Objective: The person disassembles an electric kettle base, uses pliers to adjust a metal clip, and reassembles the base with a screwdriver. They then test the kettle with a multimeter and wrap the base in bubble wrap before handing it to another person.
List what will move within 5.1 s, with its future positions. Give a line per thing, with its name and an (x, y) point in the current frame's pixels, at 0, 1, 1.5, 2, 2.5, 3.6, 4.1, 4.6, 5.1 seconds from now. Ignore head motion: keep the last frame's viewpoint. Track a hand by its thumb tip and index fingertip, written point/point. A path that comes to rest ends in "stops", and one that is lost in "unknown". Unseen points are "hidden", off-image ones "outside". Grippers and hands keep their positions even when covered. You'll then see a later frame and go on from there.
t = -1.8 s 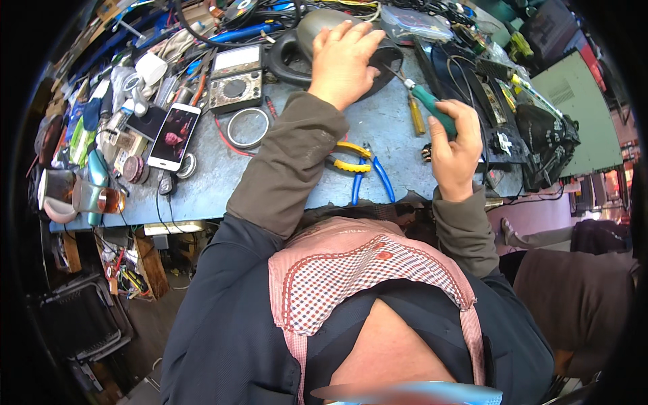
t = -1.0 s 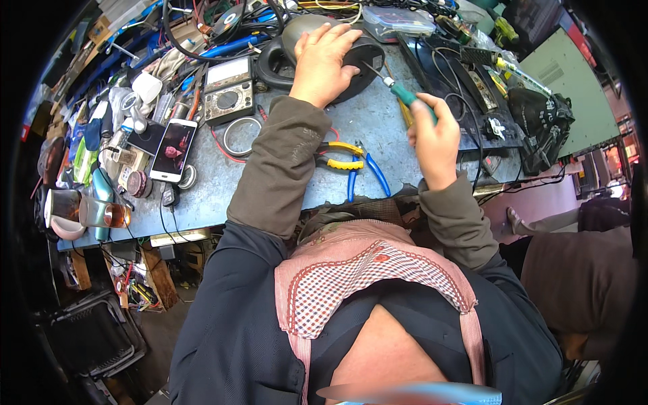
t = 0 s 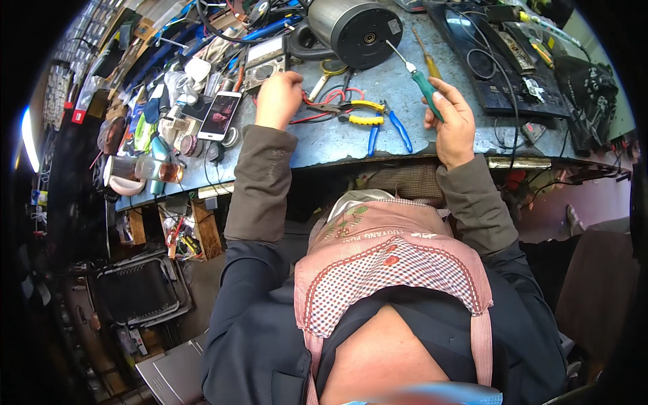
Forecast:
green-handled screwdriver: (424, 87) (421, 88) (420, 84) (416, 80) (420, 77) (428, 72) (428, 68) (426, 69) (425, 72)
left hand: (299, 83)/(297, 78) (378, 45)/(384, 50) (379, 46)/(391, 49) (385, 48)/(394, 48) (377, 41)/(356, 26) (364, 55)/(333, 6) stops
right hand: (435, 94)/(428, 81) (418, 103)/(420, 87) (420, 97)/(421, 84) (414, 94)/(418, 76) (424, 93)/(426, 74) (446, 74)/(452, 62) (442, 71)/(454, 56) (439, 75)/(448, 61) (444, 77)/(440, 71)

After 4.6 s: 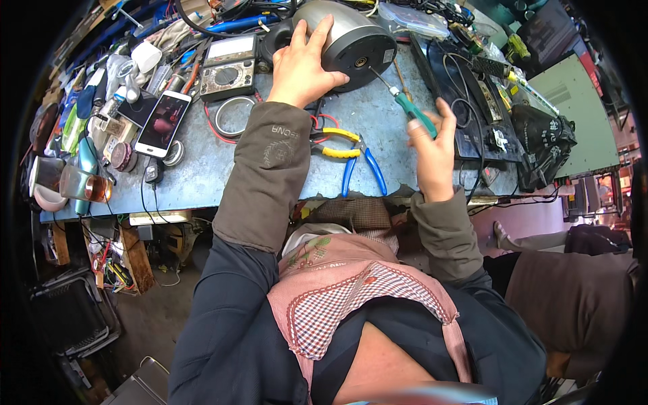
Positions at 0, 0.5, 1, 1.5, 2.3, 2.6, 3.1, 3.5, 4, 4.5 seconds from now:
stainless steel electric kettle: (343, 46) (342, 45) (342, 44) (340, 42) (343, 46) (339, 46) (358, 52) stops
green-handled screwdriver: (409, 107) (405, 109) (403, 107) (406, 108) (404, 112) (396, 114) (410, 126) (416, 129) (422, 133) (422, 133)
yellow-handled pliers: (334, 143) (334, 143) (334, 143) (334, 143) (334, 143) (334, 143) (334, 143) (334, 143) (397, 145) (439, 172)
red and black multimeter test leads: (323, 120) (323, 120) (323, 120) (323, 120) (323, 120) (323, 120) (323, 120) (325, 122) (281, 126) (293, 152)
left hand: (342, 76)/(329, 16) (342, 78)/(329, 17) (341, 78)/(328, 17) (338, 75)/(326, 14) (337, 77)/(326, 17) (335, 76)/(322, 17) (349, 76)/(333, 19) (310, 117)/(295, 114) (219, 88)/(233, 92) (243, 133)/(256, 141)
right hand: (419, 115)/(429, 101) (422, 117)/(417, 109) (414, 116)/(417, 109) (424, 106)/(413, 110) (403, 116)/(409, 105) (400, 114)/(396, 108) (413, 123)/(404, 117) (385, 141)/(399, 118) (370, 146)/(379, 134) (301, 131)/(288, 121)

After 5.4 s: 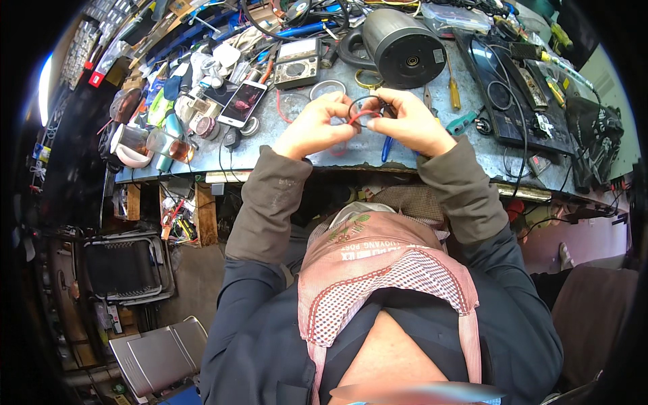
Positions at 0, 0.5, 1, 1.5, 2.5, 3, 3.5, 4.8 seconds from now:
red and black multimeter test leads: (364, 113) (352, 117) (378, 110) (410, 98) (429, 82) (433, 84) (437, 83) (437, 81)
left hand: (352, 132)/(357, 125) (340, 134)/(353, 121) (304, 69)/(289, 66) (296, 73)/(295, 67) (345, 43)/(336, 40) (359, 53)/(346, 42) stops
right hand: (368, 124)/(361, 114) (355, 114)/(357, 101) (383, 91)/(380, 96) (431, 67)/(423, 71) (437, 52)/(436, 56) (437, 52)/(440, 54) (446, 49)/(443, 56) (448, 51)/(447, 57)

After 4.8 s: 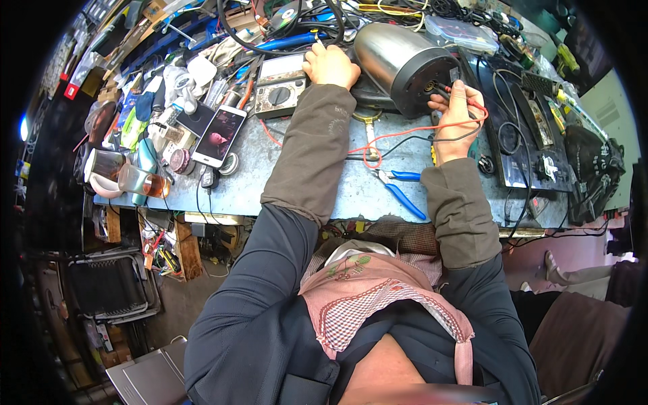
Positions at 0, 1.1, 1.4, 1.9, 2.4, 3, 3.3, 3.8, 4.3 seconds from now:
stainless steel electric kettle: (405, 69) (389, 42) (425, 31) (529, 111) (587, 259) (575, 246) (579, 222) (577, 214) (583, 299)
red and black multimeter test leads: (446, 119) (403, 112) stops
left hand: (348, 66)/(331, 55) (315, 26)/(291, 15) (292, 26)/(268, 20) (324, 73)/(282, 48) (473, 237)/(491, 202) (440, 192)/(440, 189) (441, 195)/(440, 191) (442, 196)/(452, 183) (396, 163)/(401, 149)
right hand: (458, 81)/(454, 85) (414, 102)/(423, 82) (399, 85)/(427, 62) (439, 128)/(417, 85) (559, 298)/(554, 227) (566, 290)/(565, 249) (579, 258)/(566, 230) (574, 247)/(561, 227) (541, 247)/(541, 247)

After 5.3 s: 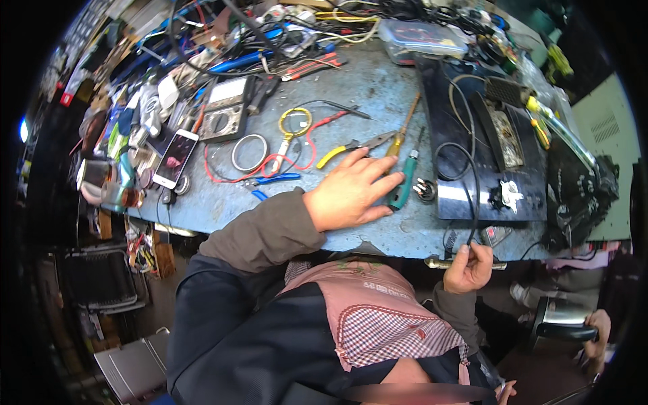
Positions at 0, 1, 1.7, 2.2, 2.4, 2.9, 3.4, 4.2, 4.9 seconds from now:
round black kettle power base: hidden hidden hidden hidden hidden hidden outside outside (331, 168)
left hand: (385, 212)/(402, 175) (346, 235)/(357, 226) (412, 183)/(416, 177) (399, 173)/(400, 162) (399, 170)/(399, 160) (403, 159)/(395, 151) (396, 141)/(402, 138) (351, 109)/(353, 104) (325, 112)/(330, 102)
right hand: (464, 246)/(470, 243) (476, 235)/(477, 237) (438, 286)/(438, 289) (461, 318)/(459, 320) (461, 315)/(459, 317) (468, 334)/(467, 336) outside (446, 393)/(462, 388) (350, 177)/(364, 164)

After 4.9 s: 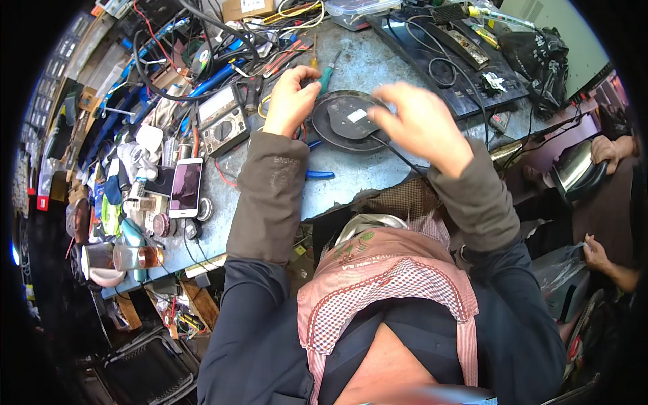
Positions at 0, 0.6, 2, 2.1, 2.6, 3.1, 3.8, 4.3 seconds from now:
green-handled screwdriver: (326, 77) (320, 72) (412, 92) (412, 97) (400, 88) (377, 95) (353, 95) (412, 96)
round black kettle power base: (351, 120) (362, 123) (356, 120) (355, 121) (354, 108) (355, 112) (353, 124) (362, 120)
left hand: (318, 85)/(316, 78) (344, 115)/(321, 104) (333, 112)/(323, 104) (334, 112)/(325, 104) (371, 127)/(368, 120) (355, 125)/(356, 113) (331, 110)/(327, 101) (343, 108)/(335, 99)
right hand: (373, 118)/(377, 104) (345, 61)/(326, 55) (399, 105)/(410, 88) (398, 102)/(404, 87) (388, 109)/(388, 45) (369, 121)/(373, 96) (371, 124)/(364, 90) (374, 123)/(372, 95)

